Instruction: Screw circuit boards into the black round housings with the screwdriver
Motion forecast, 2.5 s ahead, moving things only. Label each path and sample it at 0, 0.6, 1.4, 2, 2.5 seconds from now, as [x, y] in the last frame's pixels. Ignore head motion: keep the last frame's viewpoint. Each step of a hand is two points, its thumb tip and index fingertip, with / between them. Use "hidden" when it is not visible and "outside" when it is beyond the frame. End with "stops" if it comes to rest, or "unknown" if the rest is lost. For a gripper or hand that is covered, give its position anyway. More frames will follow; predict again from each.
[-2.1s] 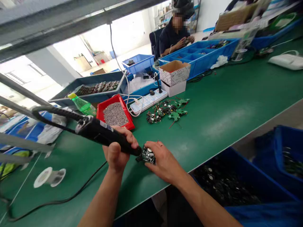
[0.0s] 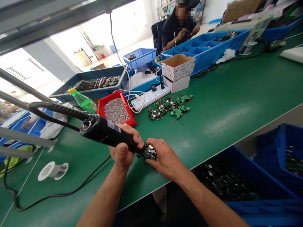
black electric screwdriver: [110, 134] [108, 132] [126, 132] [121, 128] [123, 128]
left hand: [121, 146]/[131, 133] [118, 145]/[130, 131] [140, 146]/[144, 135] [131, 139]/[138, 129] [135, 138]/[140, 130]

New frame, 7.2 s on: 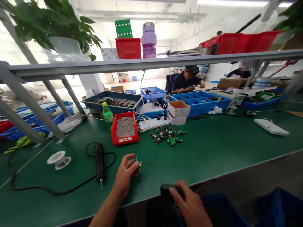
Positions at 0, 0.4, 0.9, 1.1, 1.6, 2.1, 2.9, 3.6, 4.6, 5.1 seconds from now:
black round housing: [171, 194] [133, 169] [133, 169] [133, 169] [133, 169] [133, 169] [134, 170] [138, 169] stops
green circuit board with wires: [137, 164] [121, 174] [130, 185] [130, 180] [134, 188] [132, 187] [114, 175] [134, 173] [138, 171] [140, 169]
left hand: [138, 161]/[135, 156] [120, 170]/[121, 163] [131, 182]/[132, 174] [132, 182]/[131, 171] [127, 193]/[132, 186] [121, 194]/[130, 193] [110, 180]/[113, 175] [130, 177]/[134, 174] [136, 175]/[138, 172] [137, 175]/[141, 170]
right hand: [164, 180]/[163, 186] [141, 161]/[140, 162] [141, 176]/[142, 180] [134, 178]/[133, 180] [137, 178]/[137, 188] [135, 176]/[135, 183] [144, 177]/[130, 163] [140, 177]/[144, 160] [141, 180]/[144, 160] [140, 177]/[145, 160]

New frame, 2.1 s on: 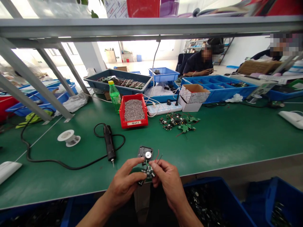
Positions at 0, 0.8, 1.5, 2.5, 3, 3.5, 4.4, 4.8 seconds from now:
black round housing: [146, 153] [147, 155] [151, 154] [151, 154] [153, 153] [149, 157] [151, 154] [152, 154]
green circuit board with wires: [147, 171] [127, 157] [147, 157] [151, 156] [153, 154] [149, 158] [148, 156] [151, 155]
left hand: [136, 176]/[145, 177] [123, 162]/[126, 157] [143, 160]/[147, 158] [149, 159]/[152, 156] [150, 159]/[155, 155] [144, 162]/[147, 161] [138, 143]/[139, 137] [141, 113]/[140, 113]
right hand: [151, 161]/[149, 167] [157, 162]/[143, 148] [153, 161]/[157, 145] [154, 163]/[157, 146] [153, 161]/[158, 146] [152, 164]/[149, 151] stops

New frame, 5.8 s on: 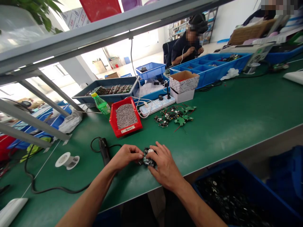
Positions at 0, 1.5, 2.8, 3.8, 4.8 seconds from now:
left hand: [143, 157]/[143, 158] [128, 115]/[128, 117] [145, 156]/[145, 157] [130, 116]/[129, 117] [148, 155]/[148, 155]
right hand: [152, 166]/[147, 158] [153, 165]/[147, 153] [152, 165]/[148, 150] stops

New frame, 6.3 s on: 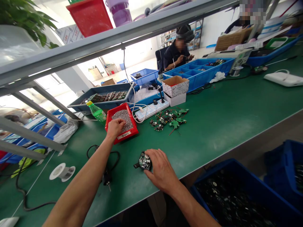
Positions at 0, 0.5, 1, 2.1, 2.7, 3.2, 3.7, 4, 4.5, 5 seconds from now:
black electric screwdriver: [106, 172] [106, 172] [106, 172] [104, 166] [93, 139] [117, 134] [120, 135] [119, 138] [117, 138] [115, 140]
left hand: [126, 122]/[126, 123] [137, 145]/[136, 143] [143, 158]/[145, 159] [109, 152]/[98, 152] [104, 139]/[104, 133] [111, 142]/[129, 133] [114, 144]/[131, 135] [115, 147]/[131, 138] [111, 149]/[130, 138] [106, 151]/[129, 138]

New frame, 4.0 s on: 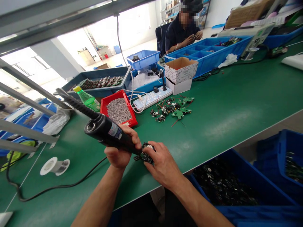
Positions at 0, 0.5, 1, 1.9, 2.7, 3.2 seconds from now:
black electric screwdriver: [114, 136] [110, 135] [107, 138] [113, 138] [125, 136] [119, 135]
left hand: [109, 148]/[131, 133] [103, 150]/[129, 133] [96, 154]/[128, 134] [108, 157]/[132, 137] [119, 155]/[141, 136] [111, 151]/[138, 132]
right hand: [148, 161]/[143, 153] [147, 162]/[143, 153] [148, 162]/[143, 148] [148, 163]/[143, 149] [149, 162]/[145, 148] [149, 162]/[146, 145]

